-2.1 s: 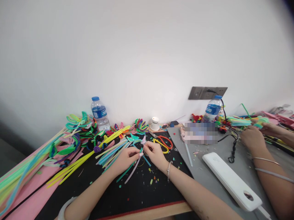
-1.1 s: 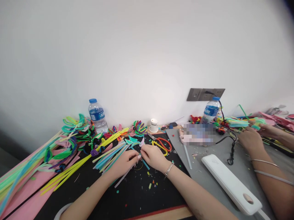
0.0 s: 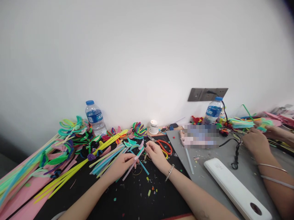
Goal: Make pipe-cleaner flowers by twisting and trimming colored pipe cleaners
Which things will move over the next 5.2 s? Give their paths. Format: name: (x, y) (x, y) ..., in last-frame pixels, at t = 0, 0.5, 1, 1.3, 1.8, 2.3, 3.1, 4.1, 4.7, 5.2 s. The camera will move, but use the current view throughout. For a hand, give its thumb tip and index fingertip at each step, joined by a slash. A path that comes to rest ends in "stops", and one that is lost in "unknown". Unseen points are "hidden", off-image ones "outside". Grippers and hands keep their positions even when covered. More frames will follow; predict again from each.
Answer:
pale pink pipe cleaner: (133, 164) (139, 164) (135, 171) (135, 171) (135, 171) (135, 171) (135, 171) (135, 171) (134, 155) (133, 151)
teal green pipe cleaner: (131, 163) (125, 157) (128, 150) (131, 154) (137, 159) (138, 158) (136, 154) (129, 152) (118, 148) (115, 149)
left hand: (138, 157)/(137, 167) (128, 147)/(130, 149) (126, 146)/(125, 146) (133, 151)/(134, 146) (137, 158)/(137, 166) (136, 160)/(135, 169) (136, 158)/(138, 151) (130, 150)/(132, 152) (123, 145)/(124, 150) (124, 145)/(121, 153)
right hand: (145, 146)/(147, 151) (145, 148)/(148, 152) (140, 159)/(139, 151) (141, 152)/(141, 151) (139, 153)/(140, 153) (137, 159)/(139, 156) (143, 147)/(145, 150) (138, 157)/(140, 162) (140, 163)/(136, 160) (141, 157)/(137, 155)

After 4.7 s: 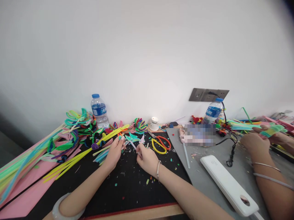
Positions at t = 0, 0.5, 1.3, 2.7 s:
teal green pipe cleaner: (121, 139) (118, 141) (128, 146) (129, 143)
left hand: (126, 137)/(126, 142) (126, 137)/(123, 144) (135, 145)/(134, 156) (133, 147)/(131, 157)
right hand: (140, 155)/(136, 152) (142, 149)/(138, 147) (138, 152)/(135, 149) (141, 145)/(142, 145)

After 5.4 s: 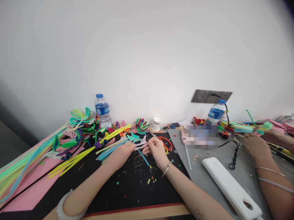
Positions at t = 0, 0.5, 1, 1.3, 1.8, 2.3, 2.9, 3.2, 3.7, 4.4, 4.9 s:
pale pink pipe cleaner: (141, 146) (141, 144) (142, 149) (143, 150) (139, 147) (143, 151) (139, 155) (137, 157) (144, 158) (146, 156) (142, 152)
right hand: (146, 139)/(149, 143) (147, 138)/(149, 143) (149, 148)/(151, 150) (150, 152)/(150, 155) (143, 152)/(146, 156) (139, 152)/(140, 154) (138, 155)/(142, 159) (136, 161)/(141, 163) (139, 151)/(144, 156) (142, 149)/(146, 155) (141, 154)/(139, 152)

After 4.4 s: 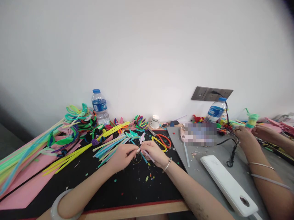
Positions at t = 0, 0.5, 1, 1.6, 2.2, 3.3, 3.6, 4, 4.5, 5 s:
pale pink pipe cleaner: (145, 153) (140, 149) (141, 153) (138, 144) (134, 136) (133, 152) (135, 153) (134, 153) (128, 139) (132, 140)
teal green pipe cleaner: hidden hidden hidden hidden (133, 148) (139, 153) (139, 155) (139, 159) (126, 131) (131, 133)
left hand: (137, 150)/(138, 156) (137, 147)/(135, 154) (139, 150)/(132, 160) (136, 145)/(138, 149) (134, 141)/(136, 140) (135, 143)/(135, 146) (137, 150)/(139, 145) (139, 150)/(137, 152) (127, 136)/(126, 136) (133, 140)/(132, 141)
right hand: (141, 147)/(144, 152) (139, 152)/(137, 149) (140, 147)/(145, 154) (144, 138)/(143, 146) (141, 148)/(139, 142) (144, 141)/(145, 148) (144, 141)/(145, 147) (146, 138)/(145, 142) (134, 153)/(133, 150) (142, 146)/(142, 150)

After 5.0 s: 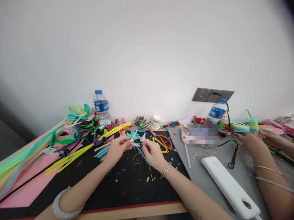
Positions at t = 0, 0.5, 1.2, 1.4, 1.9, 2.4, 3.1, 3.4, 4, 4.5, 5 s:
pale pink pipe cleaner: (133, 140) (137, 142) (137, 143) (138, 146) (139, 147) (139, 144) (140, 145) (140, 144) (140, 144) (138, 152) (137, 151)
teal green pipe cleaner: (133, 134) (137, 135) (136, 137) (138, 147) (139, 146) (138, 140) (140, 145) (140, 144) (140, 143) (138, 150) (138, 148)
left hand: (135, 140)/(133, 141) (136, 143)/(135, 144) (136, 143)/(133, 141) (137, 146)/(135, 147) (137, 148)/(136, 148) (136, 143)/(135, 138) (135, 146)/(137, 145) (135, 146)/(138, 144) (135, 146)/(137, 144) (139, 151)/(140, 157) (138, 148)/(136, 158)
right hand: (143, 146)/(143, 151) (147, 142)/(150, 146) (142, 144)/(143, 142) (143, 142)/(145, 143) (144, 141)/(147, 144) (146, 139)/(148, 143) (145, 139)/(148, 142) (146, 139)/(148, 142) (146, 139)/(148, 143) (139, 149)/(140, 153) (143, 143)/(146, 153)

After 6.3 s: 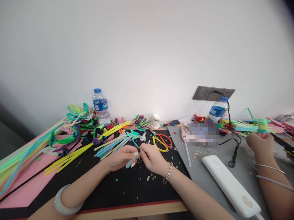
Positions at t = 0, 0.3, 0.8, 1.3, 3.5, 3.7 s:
pale pink pipe cleaner: (131, 161) (133, 158) (139, 150) (133, 159) (126, 134) (126, 137)
teal green pipe cleaner: (130, 162) (133, 159) (139, 149) (133, 161) (125, 133) (126, 136)
scissors with red and yellow handles: (160, 141) (160, 141) (160, 141) (160, 141) (145, 146) (144, 147)
left hand: (138, 154)/(135, 162) (140, 151)/(138, 161) (136, 151)/(137, 157) (141, 153)/(139, 162) (126, 135)/(129, 135) (127, 136)/(130, 138)
right hand: (141, 152)/(143, 158) (142, 147)/(144, 154) (142, 149)/(144, 154) (141, 149)/(146, 154) (142, 148)/(148, 146) (140, 151)/(148, 148)

